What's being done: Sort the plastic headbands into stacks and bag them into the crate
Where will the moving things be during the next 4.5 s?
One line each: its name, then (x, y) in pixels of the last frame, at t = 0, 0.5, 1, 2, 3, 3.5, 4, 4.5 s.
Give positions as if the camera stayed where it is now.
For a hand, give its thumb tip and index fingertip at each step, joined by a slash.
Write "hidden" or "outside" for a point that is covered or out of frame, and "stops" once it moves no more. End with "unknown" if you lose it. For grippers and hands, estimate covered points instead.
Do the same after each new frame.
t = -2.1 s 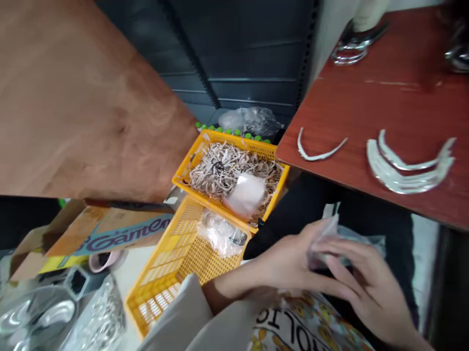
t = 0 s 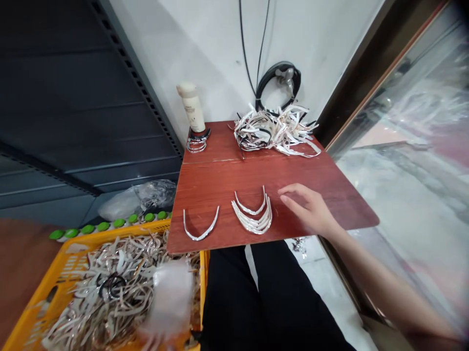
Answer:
white headband: hidden hidden hidden (292, 149) (251, 201) (255, 212) (256, 212) hidden
right hand: (283, 199)/(279, 196) (272, 230)/(268, 228) (264, 219)/(263, 223) (290, 150)/(290, 151) (255, 201)/(257, 203) (261, 215)/(260, 215) (260, 208)/(260, 212) (279, 166)/(276, 166)

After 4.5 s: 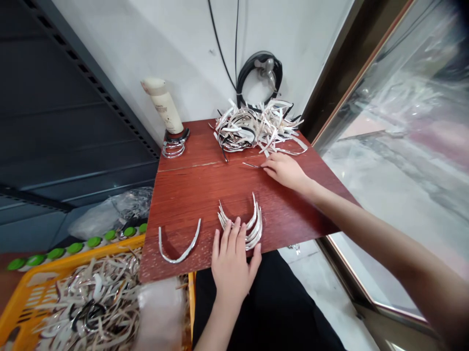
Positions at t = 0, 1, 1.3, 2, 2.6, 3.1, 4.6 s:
white headband: (264, 164) (263, 184) (188, 221) (175, 258) stops
white headband: (302, 150) (302, 150) (302, 150) (302, 150) (298, 169) (309, 228) (232, 209)
right hand: (265, 168)/(262, 168) (263, 185)/(264, 185) (191, 222)/(196, 223) (232, 192)/(231, 188) (302, 168)/(301, 167) (300, 194)/(295, 190) (239, 209)/(240, 211)

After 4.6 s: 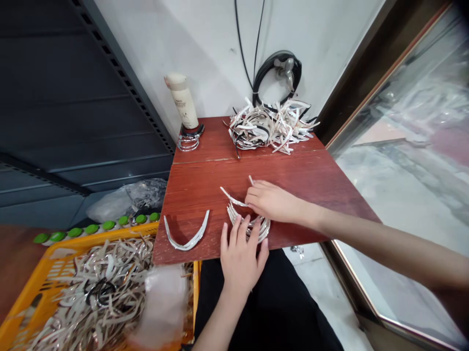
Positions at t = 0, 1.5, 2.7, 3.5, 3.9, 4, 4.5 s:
white headband: (243, 204) (250, 214) hidden hidden hidden hidden hidden
white headband: hidden (272, 144) (250, 213) (249, 213) (249, 214) (249, 216) hidden
left hand: (263, 239)/(260, 220) (262, 238)/(257, 218) (261, 240)/(251, 225) (261, 239)/(251, 219) (255, 242)/(247, 223) (252, 243)/(248, 230) (257, 240)/(250, 225)
right hand: (250, 204)/(251, 206) (274, 156)/(273, 153) (254, 211)/(252, 212) (258, 222)/(258, 224) (257, 220)/(255, 223) (257, 223)/(254, 223) (258, 230)/(250, 227)

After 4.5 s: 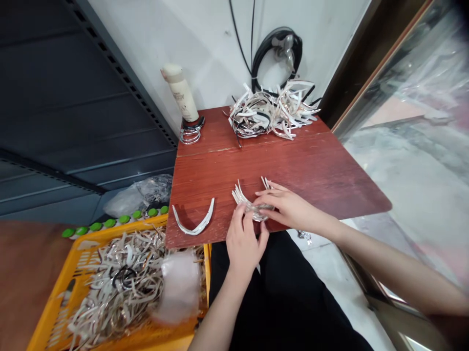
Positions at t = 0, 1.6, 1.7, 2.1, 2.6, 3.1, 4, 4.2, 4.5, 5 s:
stack of white headbands: (253, 209) (278, 215) (278, 215) (278, 215) (278, 215) (278, 215) (278, 215) (278, 215) (278, 215) (273, 213)
clear plastic bag: hidden (178, 300) (177, 303) (234, 291) (249, 304) (252, 286) (267, 257) stops
left hand: (260, 223)/(253, 209) (170, 311)/(167, 312) (170, 309)/(170, 314) (237, 287)/(244, 274) (257, 285)/(255, 289) (274, 275)/(270, 287) (278, 269)/(275, 256) (254, 260)/(255, 255) (260, 264)/(264, 264) (263, 266)/(276, 259)
right hand: (261, 214)/(253, 212) (304, 269)/(296, 261) (290, 285)/(281, 278) (250, 316)/(246, 306) (266, 290)/(260, 280) (275, 287)/(261, 267) (281, 255)/(282, 262) (289, 250)/(290, 255) (295, 252)/(292, 251) (286, 224)/(283, 215)

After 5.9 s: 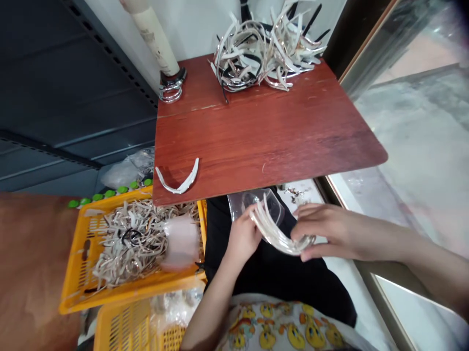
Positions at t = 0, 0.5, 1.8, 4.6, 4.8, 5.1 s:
stack of white headbands: (282, 241) (283, 205) (274, 276) hidden hidden hidden
clear plastic bag: (255, 208) (258, 206) (268, 272) hidden hidden hidden
left hand: (260, 221)/(269, 220) (279, 228)/(290, 212) (291, 308)/(258, 242) (207, 296)/(206, 294) unknown
right hand: (300, 252)/(293, 244) (286, 232)/(283, 232) unknown

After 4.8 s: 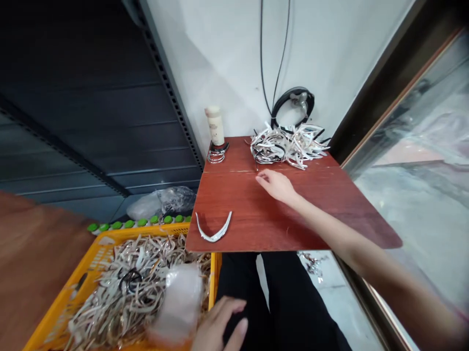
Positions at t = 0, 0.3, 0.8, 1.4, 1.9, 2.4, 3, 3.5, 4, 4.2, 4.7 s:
black headband: (256, 164) (257, 161) (254, 136) (264, 218) (250, 209) (266, 223) (272, 225) (286, 221) (351, 226) (354, 223) (354, 223)
black headband: hidden hidden hidden hidden (254, 152) (253, 145) (269, 208) (285, 218) (351, 223) (354, 220) (354, 220)
right hand: (257, 181)/(258, 179) (258, 164)/(259, 165) (257, 123)/(260, 128) (245, 186)/(250, 189) (252, 152)/(257, 152) (258, 142)/(259, 147) (273, 206)/(269, 203) (294, 228)/(283, 229) (368, 230)/(358, 234) (323, 198)/(315, 200) (256, 160)/(254, 162)

